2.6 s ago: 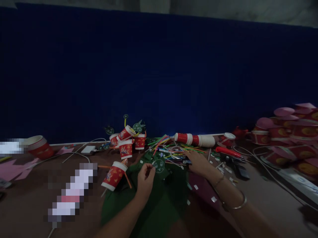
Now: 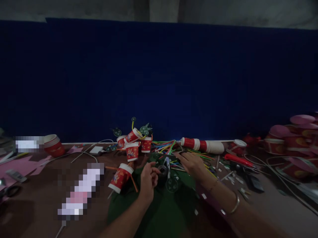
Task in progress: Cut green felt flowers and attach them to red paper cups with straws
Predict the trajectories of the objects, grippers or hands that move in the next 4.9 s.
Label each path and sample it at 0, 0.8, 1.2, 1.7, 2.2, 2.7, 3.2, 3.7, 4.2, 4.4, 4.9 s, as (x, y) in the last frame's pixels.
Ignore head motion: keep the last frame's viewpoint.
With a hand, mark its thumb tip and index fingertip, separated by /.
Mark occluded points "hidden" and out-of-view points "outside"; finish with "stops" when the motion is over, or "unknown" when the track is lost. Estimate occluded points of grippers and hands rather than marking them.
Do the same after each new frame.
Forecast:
green felt piece with white drawing: (172, 184) (155, 162) (159, 164) (161, 166) stops
black-handled scissors: hidden (169, 174) (170, 176) (171, 177) (170, 177) (172, 178) stops
left hand: (149, 163)/(155, 166) (155, 166)/(153, 169) (160, 169)/(160, 170) (163, 170)/(161, 176) (161, 169)/(158, 177) (163, 171)/(163, 177) (163, 172)/(163, 178) (164, 172)/(164, 177) (164, 172)/(165, 176) (163, 172)/(164, 175) (162, 171)/(161, 176)
right hand: (182, 159)/(175, 153) (163, 179)/(164, 177) (164, 182)/(166, 179) (165, 184)/(168, 181) (164, 185)/(166, 182) (165, 184)/(169, 182) (165, 184)/(169, 182) (166, 184)/(169, 182) stops

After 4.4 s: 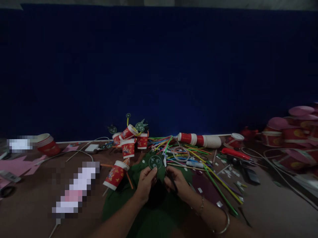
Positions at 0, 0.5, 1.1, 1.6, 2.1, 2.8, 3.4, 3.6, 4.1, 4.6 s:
black-handled scissors: (168, 176) (168, 175) (168, 174) (167, 174) (167, 174) (166, 172) stops
left hand: (158, 168)/(159, 171) (157, 168)/(156, 172) (158, 167)/(157, 176) (157, 167)/(158, 172) (157, 166)/(157, 172) (156, 166)/(157, 171) (151, 165)/(155, 167) (151, 164)/(157, 165) (157, 167)/(158, 173) (156, 167)/(157, 171)

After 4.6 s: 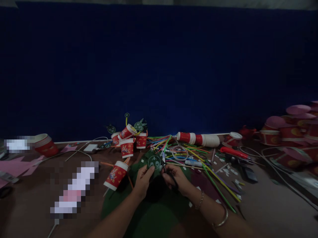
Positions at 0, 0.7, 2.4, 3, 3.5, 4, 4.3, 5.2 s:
green felt piece with white drawing: (155, 163) (157, 159) (159, 157) (158, 158) stops
left hand: (155, 166)/(156, 170) (148, 165)/(151, 165) (161, 159)/(162, 161) (160, 158)/(161, 157) (161, 157)/(160, 157) (162, 159)/(162, 162) stops

